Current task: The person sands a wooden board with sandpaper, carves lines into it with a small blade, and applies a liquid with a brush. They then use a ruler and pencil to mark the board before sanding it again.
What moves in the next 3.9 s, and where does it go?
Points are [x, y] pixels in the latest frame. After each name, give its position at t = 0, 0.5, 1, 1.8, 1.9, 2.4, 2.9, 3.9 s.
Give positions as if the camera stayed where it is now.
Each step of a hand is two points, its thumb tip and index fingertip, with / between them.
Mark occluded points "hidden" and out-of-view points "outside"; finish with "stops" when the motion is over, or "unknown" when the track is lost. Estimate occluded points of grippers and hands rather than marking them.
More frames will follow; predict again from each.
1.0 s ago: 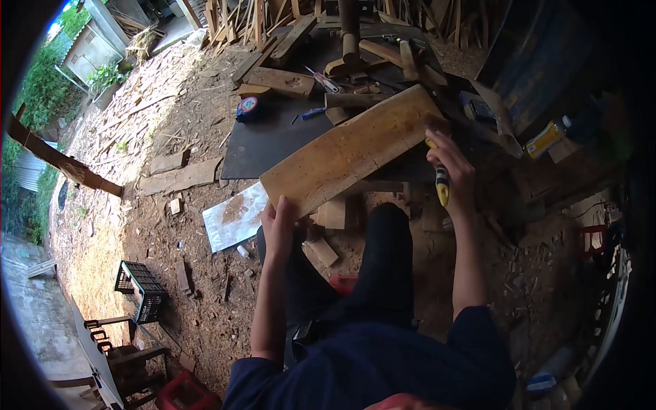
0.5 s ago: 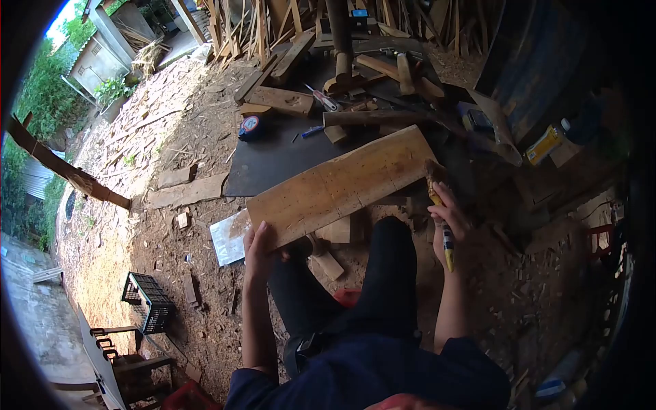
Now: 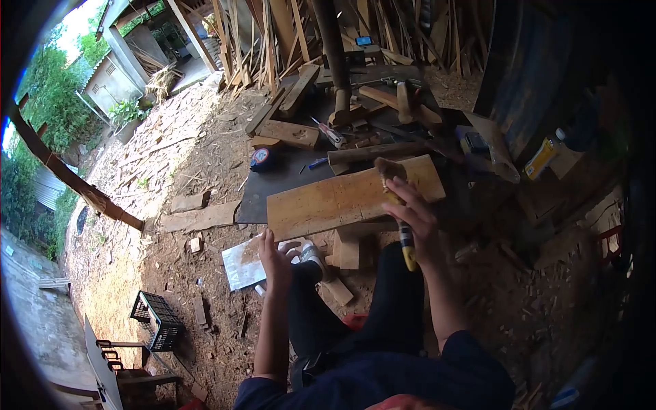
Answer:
paintbrush with yellow handle: [398, 205] [329, 223] [293, 191] [289, 171] stops
left hand: [267, 232]/[273, 227] [338, 273]/[347, 269] [297, 216]/[304, 218] [259, 196]/[250, 187] [257, 201]/[251, 192] [262, 213]/[254, 200] stops
right hand: [393, 213]/[386, 206] [332, 244]/[320, 233] [403, 227]/[403, 206] [404, 226]/[403, 208] [408, 221]/[406, 206] [439, 135]/[431, 136] [434, 134]/[429, 137] [413, 135]/[418, 137]

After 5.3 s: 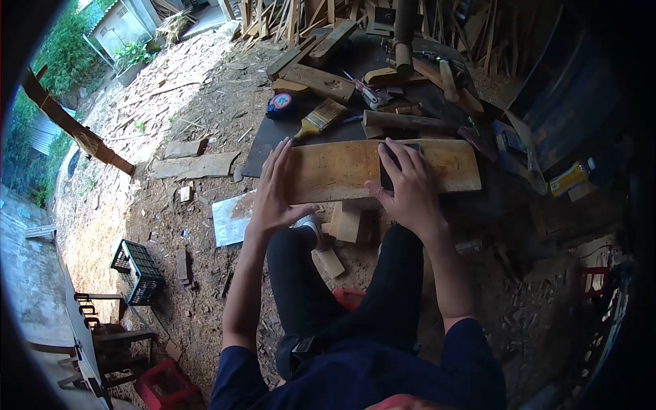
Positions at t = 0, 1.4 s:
dark sandpaper piece: [400, 164] [418, 161]
right hand: [371, 180]/[385, 147] [397, 165]/[405, 151]

